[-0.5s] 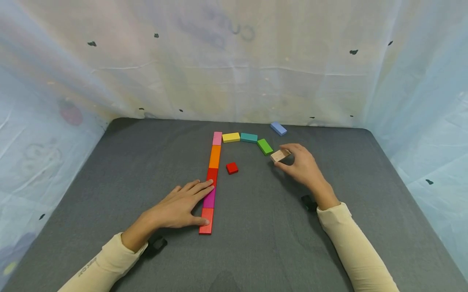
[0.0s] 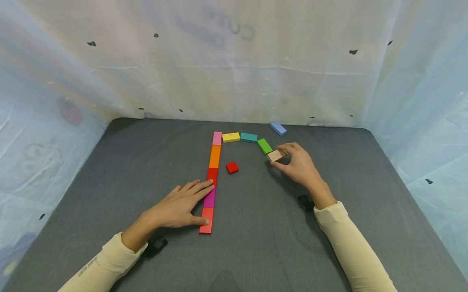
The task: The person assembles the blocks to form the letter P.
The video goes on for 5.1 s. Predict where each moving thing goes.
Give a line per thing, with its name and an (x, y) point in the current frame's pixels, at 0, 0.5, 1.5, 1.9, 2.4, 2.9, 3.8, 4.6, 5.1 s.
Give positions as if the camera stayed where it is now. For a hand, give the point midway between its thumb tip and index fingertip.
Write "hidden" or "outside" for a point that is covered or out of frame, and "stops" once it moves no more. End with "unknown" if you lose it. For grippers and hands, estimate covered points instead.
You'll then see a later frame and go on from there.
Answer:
plain wooden block: (276, 155) (269, 155) (258, 163) (258, 164) (259, 162) stops
right hand: (272, 156) (265, 155) (257, 160) (258, 159) (258, 158) (259, 160) (257, 159) (260, 160) (262, 160)

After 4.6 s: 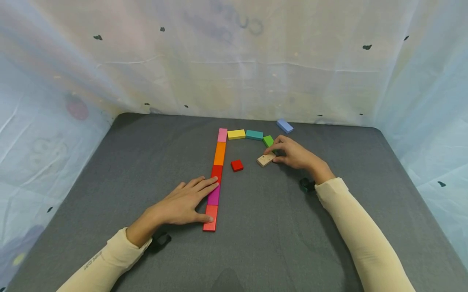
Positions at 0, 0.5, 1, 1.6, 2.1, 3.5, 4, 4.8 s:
right hand: (266, 158) (268, 159) (269, 143) (266, 144) (265, 152) (265, 160) stops

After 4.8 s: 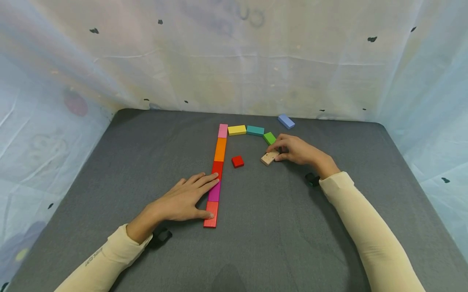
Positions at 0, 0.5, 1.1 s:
right hand: (269, 156) (275, 148) (287, 123)

